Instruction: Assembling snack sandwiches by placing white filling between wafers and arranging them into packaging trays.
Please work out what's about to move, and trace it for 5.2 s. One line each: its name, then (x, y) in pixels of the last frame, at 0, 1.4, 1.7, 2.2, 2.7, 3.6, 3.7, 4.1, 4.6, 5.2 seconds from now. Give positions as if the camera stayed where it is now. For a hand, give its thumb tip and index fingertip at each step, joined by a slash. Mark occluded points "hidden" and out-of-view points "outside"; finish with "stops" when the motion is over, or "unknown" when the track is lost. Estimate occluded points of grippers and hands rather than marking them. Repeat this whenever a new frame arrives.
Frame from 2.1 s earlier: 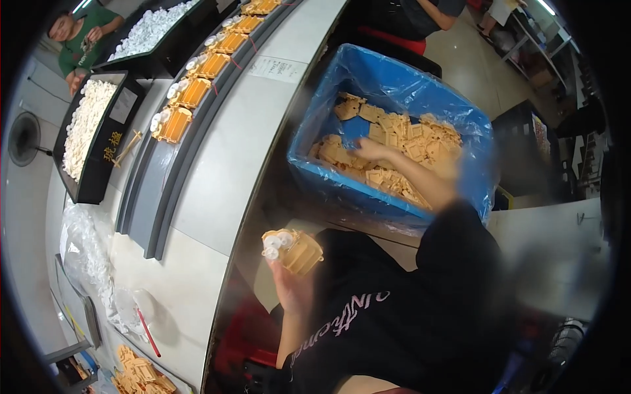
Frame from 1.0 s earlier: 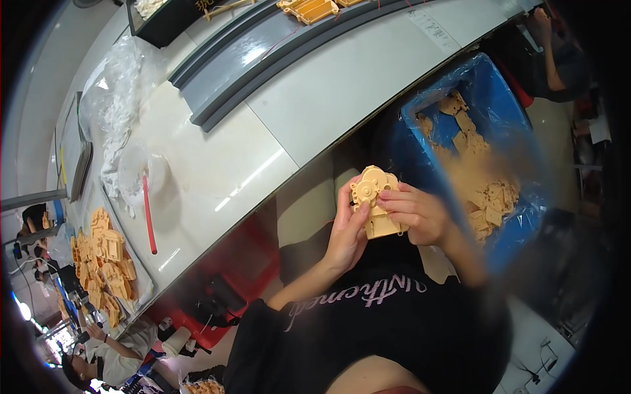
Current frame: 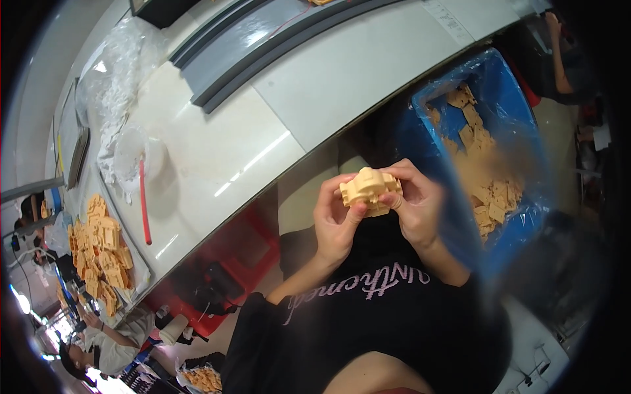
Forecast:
orange plastic cover plate: (371, 196) (125, 264) (121, 272) stops
orange plastic housing with white gears: outside outside outside (317, 21) (375, 177) (368, 177) (361, 177) (355, 189) (347, 191) (335, 192)
orange plastic cover plate: hidden hidden hidden hidden hidden hidden (449, 126) (356, 183) (344, 189) (339, 205)
left hand: (367, 208)/(349, 173) (137, 265)/(130, 284) (196, 269)/(179, 267) (304, 140)/(291, 86) (359, 178)/(359, 151) (351, 183)/(350, 150) (338, 190)/(337, 152) (324, 205)/(325, 163) (326, 193)/(320, 166) (331, 218)/(318, 183)
right hand: (380, 195)/(380, 171) outside outside (358, 40)/(357, 36) (446, 168)/(443, 163) (499, 142)/(499, 131) (469, 166)/(469, 158) (365, 218)/(357, 223) (364, 207)/(358, 188) (345, 202)/(343, 181)

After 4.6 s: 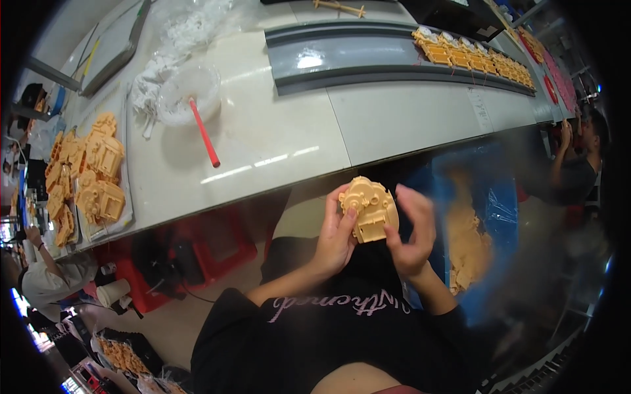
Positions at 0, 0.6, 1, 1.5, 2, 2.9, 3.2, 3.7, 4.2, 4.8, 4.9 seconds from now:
orange plastic housing with white gears: (367, 212) (363, 207) (358, 207) (305, 216) hidden hidden hidden hidden hidden hidden hidden
orange plastic cover plate: (369, 208) (361, 219) (354, 218) (305, 227) (125, 245) hidden hidden hidden hidden hidden hidden
orange plastic housing with white gears: (433, 46) (433, 46) (433, 46) (433, 46) (433, 46) (433, 46) (433, 46) (433, 46) (400, 38) (365, 193) (373, 201)
left hand: (351, 207)/(350, 185) (353, 227)/(348, 197) (337, 224)/(330, 196) (278, 240)/(279, 202) (110, 247)/(106, 230) (70, 115)/(71, 126) (96, 104)/(97, 112) (55, 157)/(55, 147) (264, 213)/(255, 178) (357, 181)/(360, 156) (354, 186)/(362, 162)
right hand: (382, 227)/(386, 208) (368, 218)/(372, 200) (365, 218)/(368, 196) (337, 230)/(342, 211) (290, 273)/(278, 258) (317, 238)/(310, 232) (366, 194)/(358, 188) (428, 61)/(426, 54) (414, 50)/(416, 50) (399, 217)/(395, 206) (471, 202)/(474, 189)

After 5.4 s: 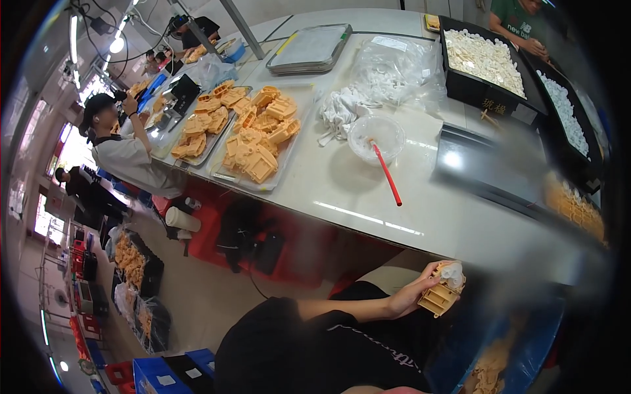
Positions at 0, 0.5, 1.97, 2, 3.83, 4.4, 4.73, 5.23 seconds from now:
orange plastic housing with white gears: (443, 289) (446, 285) (462, 297) (463, 298) (459, 281) (468, 283) (473, 286) (471, 288)
orange plastic cover plate: hidden hidden (487, 351) (486, 354) (448, 290) (452, 294) stops
left hand: (439, 276)/(452, 263) (428, 278)/(439, 266) (436, 288)/(452, 272) (437, 288)/(452, 272) (441, 278)/(444, 263) (440, 285)/(445, 268) (444, 291)/(448, 270) (443, 295)/(448, 277)
right hand: (463, 373)/(469, 371) (461, 393)/(463, 393) (487, 357)/(497, 354) (484, 356)/(494, 352) (446, 306)/(446, 318) (456, 291)/(467, 280) stops

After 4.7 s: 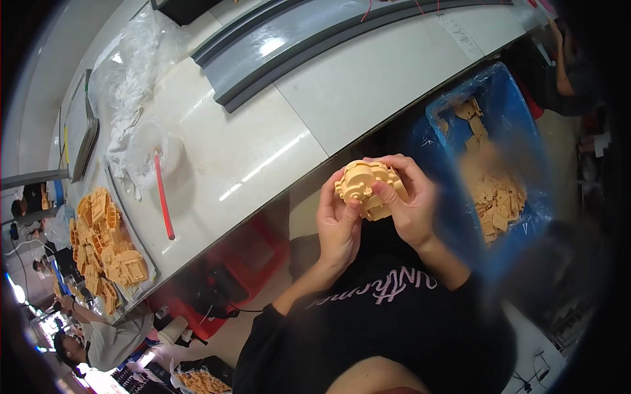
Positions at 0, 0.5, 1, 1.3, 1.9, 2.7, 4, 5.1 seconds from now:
orange plastic housing with white gears: (370, 181) (369, 185) (365, 188) (363, 195) hidden hidden hidden hidden
orange plastic cover plate: (370, 190) (369, 194) (364, 201) (363, 208) (350, 159) (230, 249) hidden hidden
orange plastic housing with white gears: outside outside outside outside outside hidden outside (371, 198)
left hand: (351, 200)/(338, 168) (355, 206)/(343, 178) (348, 219)/(336, 188) (349, 227)/(337, 197) (353, 198)/(324, 163) (233, 270)/(215, 257) (289, 245)/(285, 233) (346, 187)/(366, 169)
right hand: (375, 185)/(377, 165) (371, 191)/(369, 165) (373, 207)/(374, 182) (370, 214)/(378, 188) (376, 175)/(374, 150) (314, 224)/(303, 221) outside (457, 184)/(464, 170)

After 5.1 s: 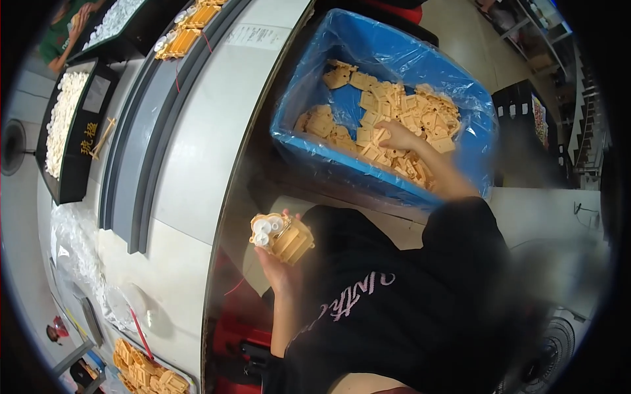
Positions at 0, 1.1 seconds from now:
orange plastic housing with white gears: (282, 237) (265, 238)
orange plastic cover plate: (378, 141) (280, 219)
left hand: (250, 248)/(264, 215) (260, 236)/(254, 207)
right hand: (380, 144)/(378, 126) (295, 226)/(280, 189)

